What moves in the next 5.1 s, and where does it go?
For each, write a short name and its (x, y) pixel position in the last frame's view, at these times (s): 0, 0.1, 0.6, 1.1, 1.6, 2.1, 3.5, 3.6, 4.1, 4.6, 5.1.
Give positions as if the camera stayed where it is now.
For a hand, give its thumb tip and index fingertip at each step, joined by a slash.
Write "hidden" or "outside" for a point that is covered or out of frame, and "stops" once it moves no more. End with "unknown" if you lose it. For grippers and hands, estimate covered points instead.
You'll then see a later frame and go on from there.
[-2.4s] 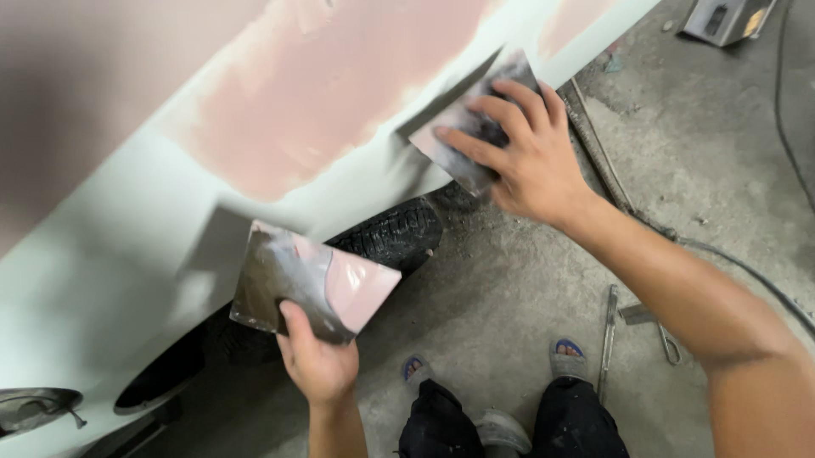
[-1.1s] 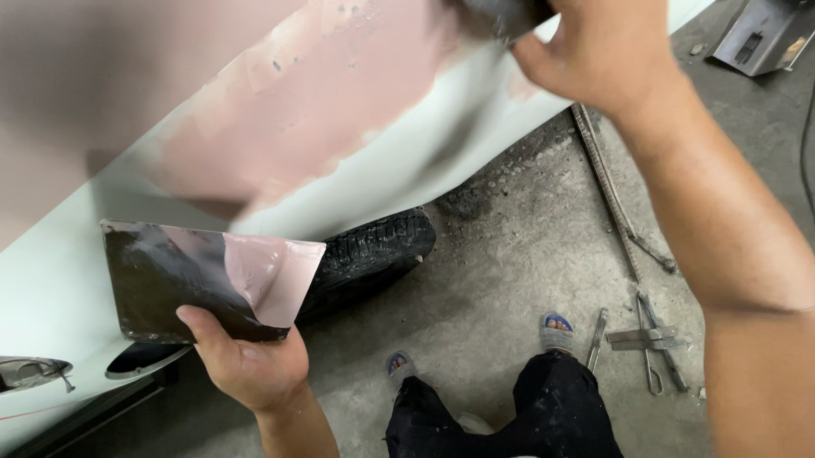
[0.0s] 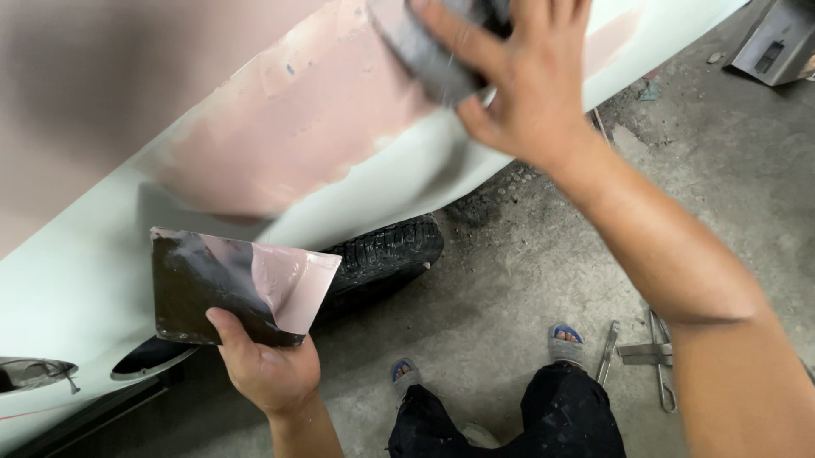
metal spreader with a blob of pink filler: (239, 288) (244, 289) (248, 283) (251, 288) (246, 289) (292, 235) (251, 227) (251, 226) (258, 227) (260, 229) (272, 221)
metal spreader with a pink-smeared edge: (439, 38) (441, 68) (507, 55) (486, 50) (507, 77) (523, 81) (492, 25) (500, 56) (520, 5) (480, 10) (487, 110)
left hand: (208, 316)/(215, 265) (211, 315)/(216, 265) (218, 310)/(224, 260) (221, 312)/(227, 263) (216, 315)/(223, 267) (273, 267)/(276, 232) (229, 254)/(222, 207) (227, 254)/(222, 207) (237, 256)/(229, 211) (238, 255)/(238, 211) (257, 249)/(247, 208)
right hand: (467, 78)/(429, 25) (448, 116)/(418, 69) (506, 104)/(492, 57) (495, 94)/(476, 44) (507, 131)/(476, 90) (531, 132)/(504, 79) (514, 64)/(492, 22) (495, 105)/(466, 65) (534, 29)/(534, 12) (496, 64)/outside (494, 166)/(452, 123)

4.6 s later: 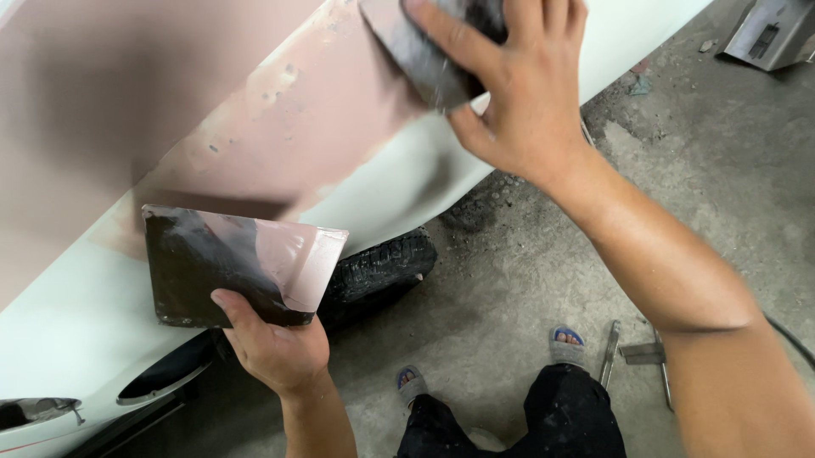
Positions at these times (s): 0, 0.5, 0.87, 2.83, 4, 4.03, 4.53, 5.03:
metal spreader with a blob of pink filler: (237, 268) (247, 260) (323, 193) (237, 237) (239, 241) (240, 238) (248, 240) (254, 243)
metal spreader with a pink-smeared edge: (436, 38) (460, 132) (419, 223) (474, 4) hidden hidden (533, 37) (500, 72)
left hand: (213, 299)/(217, 251) (230, 292)/(224, 248) (310, 230)/(312, 200) (215, 268)/(211, 213) (243, 265)/(217, 226) (251, 262)/(216, 228) (251, 264)/(223, 226) (268, 266)/(236, 238)
right hand: (460, 89)/(433, 27) (474, 186)/(424, 148) (456, 249)/(391, 243) (511, 28)/outside unknown

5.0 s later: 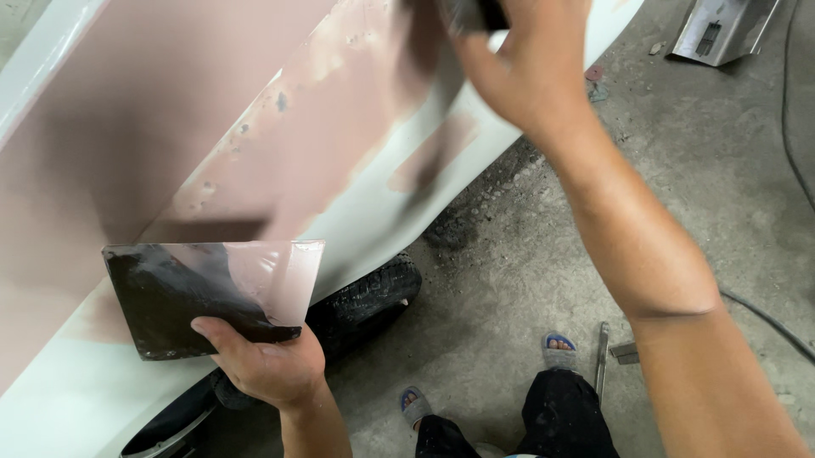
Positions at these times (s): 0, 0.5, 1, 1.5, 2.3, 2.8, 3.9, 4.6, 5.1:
metal spreader with a blob of pink filler: (213, 295) (203, 293) (302, 252) (529, 288) (448, 197) (279, 295) stops
metal spreader with a pink-smeared edge: (439, 97) (417, 128) (481, 184) (598, 240) (567, 263) (509, 54) (441, 64) (475, 120) (462, 67)
left hand: (226, 319)/(196, 291) (242, 307)/(179, 306) (277, 279)/(287, 246) (507, 263)/(543, 267) (413, 205)/(424, 181) (249, 322)/(253, 279) (251, 329)/(253, 284) stops

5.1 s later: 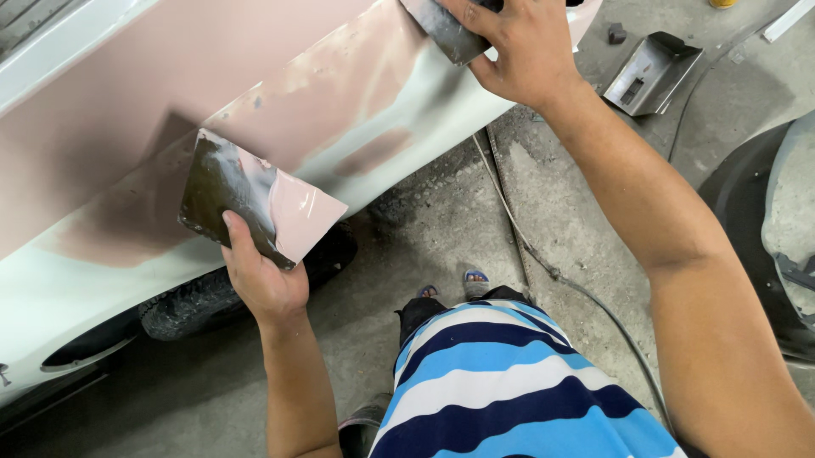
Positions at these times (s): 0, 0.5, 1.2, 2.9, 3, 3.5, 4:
metal spreader with a blob of pink filler: (256, 197) (258, 192) (255, 198) (274, 190) (273, 194) (280, 190) (284, 190)
metal spreader with a pink-smeared edge: (452, 22) (447, 63) hidden hidden (485, 11) (504, 20) (442, 71)
left hand: (227, 220)/(232, 185) (228, 213)/(233, 180) (224, 217)/(231, 187) (244, 206)/(255, 181) (244, 208)/(255, 184) (252, 206)/(257, 179) (255, 204)/(261, 178)
right hand: (489, 56)/(452, 8) (458, 109)/(420, 69) unknown

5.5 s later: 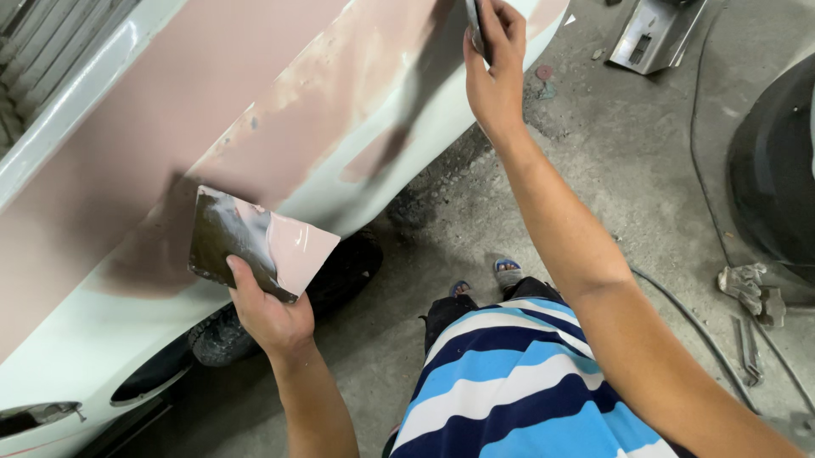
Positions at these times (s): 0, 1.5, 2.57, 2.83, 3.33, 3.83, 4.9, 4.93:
metal spreader with a blob of pink filler: (259, 242) (305, 449) outside outside outside outside outside outside
metal spreader with a pink-smeared edge: (476, 25) (323, 366) outside outside outside outside outside outside
left hand: (240, 263)/(241, 235) (280, 450)/(299, 430) outside outside outside outside outside outside
right hand: (467, 38)/outside (297, 351)/(311, 357) (20, 434)/(2, 406) (54, 263)/(64, 242) (17, 282)/(32, 257) outside/(12, 260) outside outside

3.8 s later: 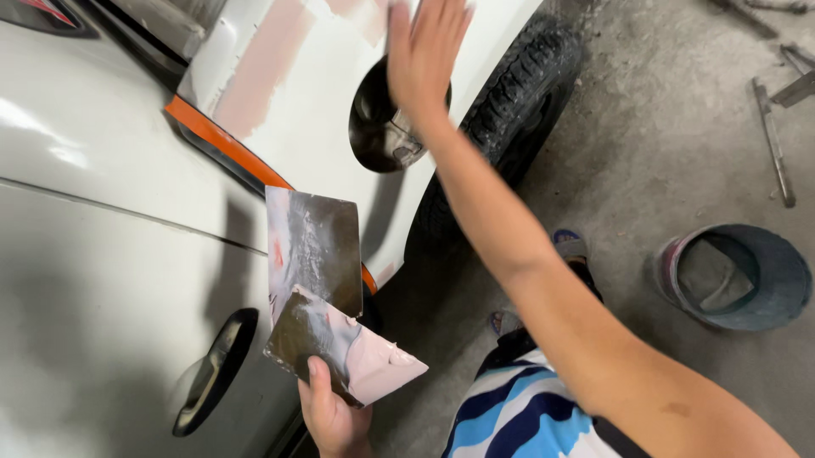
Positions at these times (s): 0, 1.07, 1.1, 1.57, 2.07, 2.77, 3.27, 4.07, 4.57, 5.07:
metal spreader with a blob of pink filler: (339, 349) (402, 362) (405, 361) (335, 384) (343, 423) (339, 415) (345, 411) (346, 412) (390, 324) (324, 344)
metal spreader with a pink-smeared edge: (315, 249) (490, 373) (488, 374) (559, 277) (503, 224) (431, 157) (466, 151) (433, 169) (492, 293) (505, 211)
left hand: (311, 364)/(318, 326) (388, 376)/(415, 348) (393, 375)/(419, 347) (312, 413)/(309, 372) (323, 449)/(321, 401) (322, 442)/(320, 397) (324, 436)/(324, 391) (324, 435)/(322, 390) (386, 352)/(385, 314) (317, 382)/(307, 337)
right hand: (383, 20)/outside (538, 390)/(461, 392) (543, 388)/(462, 392) (567, 314)/(526, 276) unknown

